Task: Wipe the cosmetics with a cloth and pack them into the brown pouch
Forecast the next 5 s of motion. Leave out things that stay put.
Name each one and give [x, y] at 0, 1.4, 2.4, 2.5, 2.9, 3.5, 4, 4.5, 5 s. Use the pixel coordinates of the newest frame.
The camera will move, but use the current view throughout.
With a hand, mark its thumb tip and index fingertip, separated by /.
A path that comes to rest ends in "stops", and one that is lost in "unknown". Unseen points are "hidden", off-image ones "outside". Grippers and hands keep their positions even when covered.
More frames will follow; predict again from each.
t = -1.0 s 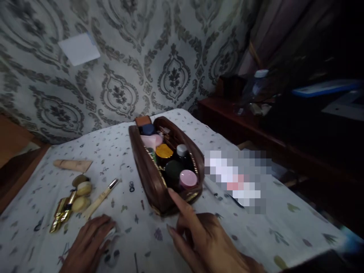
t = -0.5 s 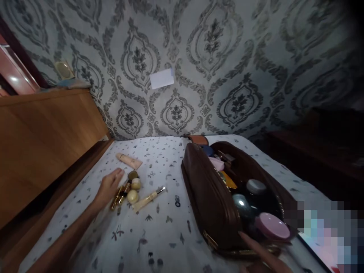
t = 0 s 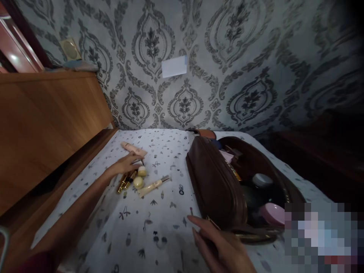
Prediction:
white wiping cloth: hidden [160, 214] [147, 222] [150, 224] [161, 233] [147, 215] [147, 217] [164, 219] [156, 214]
small amber jar with black lid: [137, 162] [166, 209] [159, 231] [164, 223] [170, 226] [159, 232] [163, 218] [166, 228] [169, 214]
left hand: [140, 166]/[143, 160] [162, 197]/[160, 208] [152, 193]/[159, 201] unknown
right hand: [199, 235]/[186, 219] [170, 209]/[161, 212] [151, 247]/[153, 217] [154, 236]/[157, 212] [155, 241]/[158, 229] [158, 247]/[154, 221] [162, 229]/[159, 206] [153, 239]/[160, 219] [160, 225]/[164, 199]

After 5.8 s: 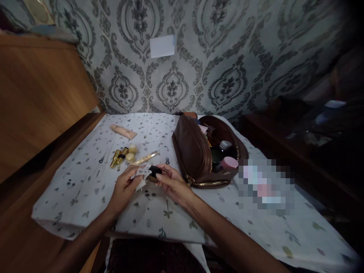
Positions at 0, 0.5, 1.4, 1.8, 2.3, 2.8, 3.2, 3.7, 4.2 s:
white wiping cloth: [142, 174] [142, 172] [142, 182] [149, 186] [140, 179] [148, 173] [154, 180] [142, 181] [175, 172]
small amber jar with black lid: [154, 174] [150, 178] [150, 183] [156, 185] [151, 174] [155, 175] [161, 180] [157, 179] [208, 162]
left hand: [143, 173]/[148, 169] [142, 173]/[149, 166] [138, 182]/[146, 176] [144, 188]/[157, 182] [143, 175]/[146, 177] [144, 175]/[152, 165] [145, 182]/[159, 173] [138, 180]/[149, 179] [168, 170]/[188, 158]
right hand: [156, 176]/[156, 168] [151, 185]/[152, 159] [148, 189]/[147, 182] [150, 188]/[146, 177] [150, 179]/[150, 164] [151, 178]/[153, 174] [156, 173]/[155, 171] [161, 169]/[151, 178] [209, 171]/[211, 151]

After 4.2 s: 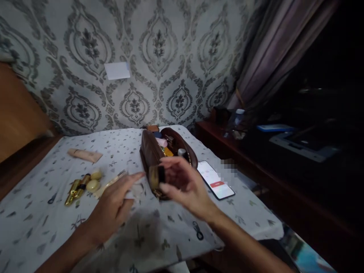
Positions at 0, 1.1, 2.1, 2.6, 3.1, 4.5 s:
white wiping cloth: [133, 193] hidden [161, 185] [141, 198] [122, 210] [113, 212]
small amber jar with black lid: [156, 177] [173, 166] hidden hidden hidden hidden
left hand: [127, 192]/[145, 175] [154, 189]/[166, 176] [154, 178]/[167, 173] unknown
right hand: [157, 185]/[159, 164] [174, 171]/[171, 167] [167, 173]/[172, 177] [203, 172]/[195, 169] unknown

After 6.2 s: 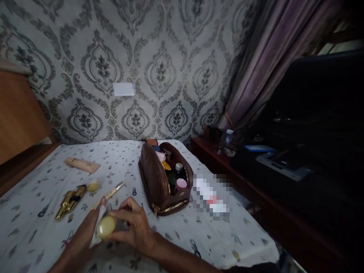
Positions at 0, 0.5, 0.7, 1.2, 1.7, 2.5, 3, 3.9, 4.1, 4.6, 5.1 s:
white wiping cloth: [110, 217] [112, 216] [113, 216] [162, 187] [156, 190] [157, 188] [159, 187] [78, 192] [58, 193] hidden hidden
small cream jar with yellow lid: [106, 226] [109, 227] [128, 217] [188, 169] [175, 176] [173, 182] [172, 182] [171, 183] hidden hidden hidden
right hand: [99, 246]/[106, 214] [99, 247]/[106, 214] [123, 233]/[127, 206] [190, 171]/[188, 162] [176, 177]/[176, 177] [174, 187]/[175, 187] [174, 186]/[174, 187] [178, 219]/[168, 209] [151, 252]/[139, 243] [98, 231]/[93, 228] [108, 222]/[114, 203]

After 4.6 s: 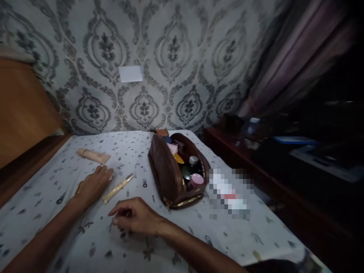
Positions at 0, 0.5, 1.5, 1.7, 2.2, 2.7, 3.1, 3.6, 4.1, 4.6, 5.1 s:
white wiping cloth: hidden hidden [116, 211] [123, 217] [116, 219] [123, 206] [123, 213] [116, 210] [112, 211] [114, 213] [114, 208]
small cream jar with yellow lid: hidden hidden [127, 202] [131, 195] [126, 203] [126, 203] [128, 204] [128, 207] [126, 207] [127, 208] [128, 204]
left hand: [110, 177]/[113, 175] [134, 192]/[133, 195] [125, 187]/[130, 197] [121, 186]/[131, 190] [117, 188]/[117, 207] [127, 200]/[126, 190] [133, 206]/[133, 196] [122, 198]/[123, 206] [118, 194]/[125, 200] [119, 194]/[118, 207] [122, 197]/[123, 204]
right hand: [113, 223]/[108, 219] [122, 214]/[126, 196] [119, 220]/[122, 196] [122, 211]/[130, 192] [120, 221]/[125, 204] [119, 226]/[127, 203] [125, 218]/[132, 200] [118, 226]/[122, 208] [120, 220]/[126, 197] [116, 228]/[124, 206] [117, 223]/[126, 204]

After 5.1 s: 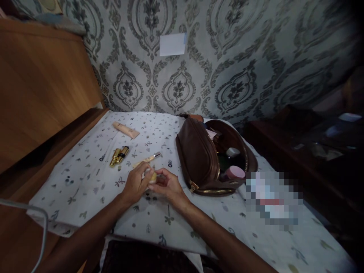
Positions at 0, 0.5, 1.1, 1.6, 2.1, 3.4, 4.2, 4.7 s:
left hand: [152, 169]/[151, 176] [149, 165]/[153, 173] [150, 164]/[152, 174] [147, 161]/[148, 174] [146, 161]/[145, 175] [157, 174]/[154, 176] [154, 172]/[157, 166] [156, 174]/[155, 175]
right hand: [147, 189]/[154, 177] [149, 186]/[155, 175] [148, 186]/[153, 172] [148, 186]/[154, 175] [151, 181]/[151, 171] [156, 181]/[157, 168] [155, 180]/[158, 174] [155, 181]/[155, 174]

